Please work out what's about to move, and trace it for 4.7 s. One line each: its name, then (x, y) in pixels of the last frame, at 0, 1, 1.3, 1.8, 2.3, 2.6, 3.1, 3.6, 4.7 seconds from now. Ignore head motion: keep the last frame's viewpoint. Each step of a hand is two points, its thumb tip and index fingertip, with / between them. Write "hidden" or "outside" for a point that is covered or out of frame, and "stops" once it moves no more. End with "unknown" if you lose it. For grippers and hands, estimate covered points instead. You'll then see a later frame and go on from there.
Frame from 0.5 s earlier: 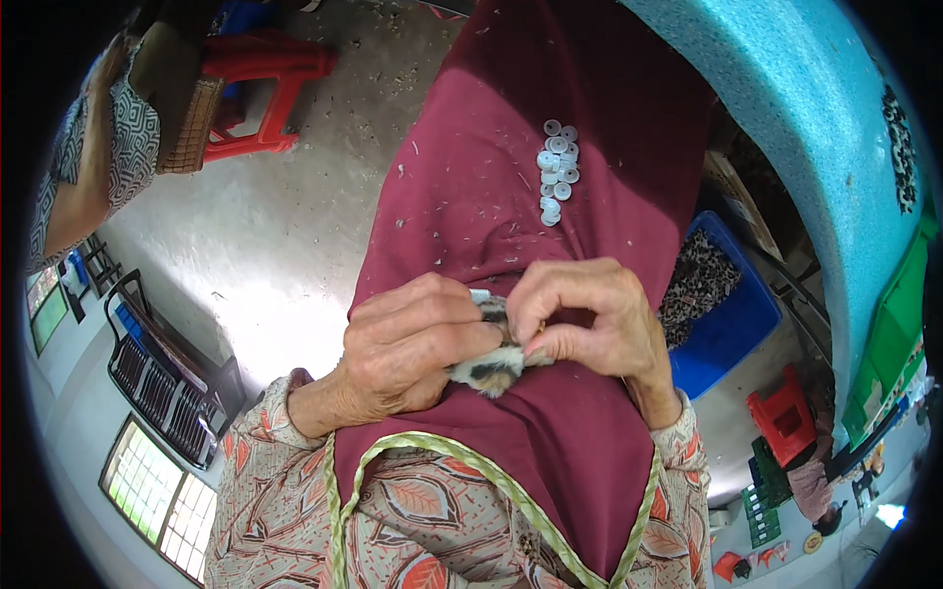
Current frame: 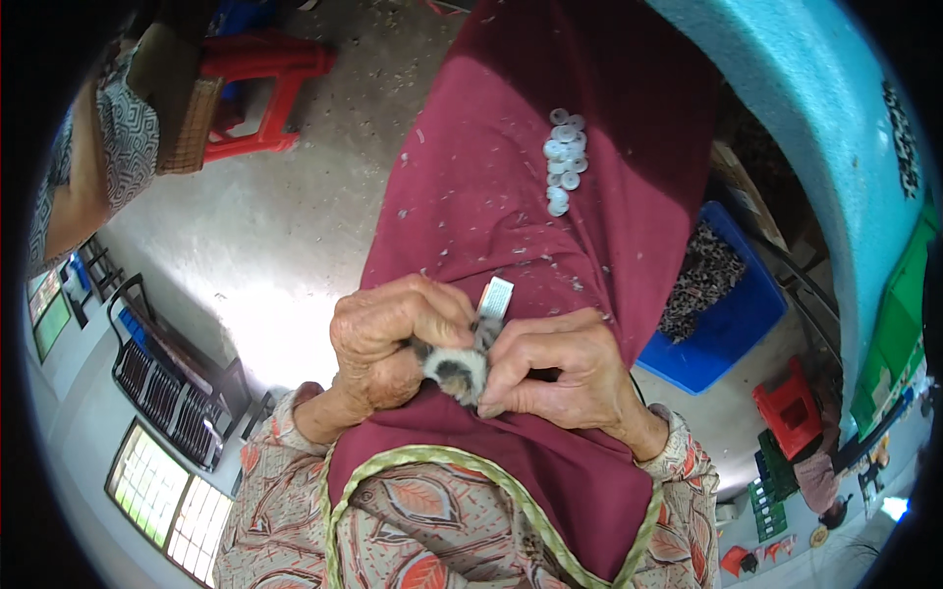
spotted furry plush toy piece with tags: (461, 362) (497, 365) (497, 364) (500, 367) (489, 360) (484, 352) (484, 325) (492, 328) (498, 303)
small translucent plastic washer: hidden (585, 199) (578, 195) (496, 306) (488, 315) (491, 315) hidden hidden hidden
left hand: (466, 351)/(467, 340) (488, 359)/(492, 348) (492, 358)/(490, 347) (475, 365)/(485, 345) (476, 352)/(476, 336) (484, 343)/(475, 317) (474, 322)/(487, 285) (488, 331)/(479, 296) (456, 298)/(506, 265)
right hand: (498, 407)/(496, 396) (584, 213)/(583, 185) (591, 199)/(584, 180) (502, 306)/(501, 288) (507, 315)/(505, 291) (507, 326)/(507, 305) (507, 337)/(535, 287) (486, 343)/(514, 313) (525, 255)/(523, 254)

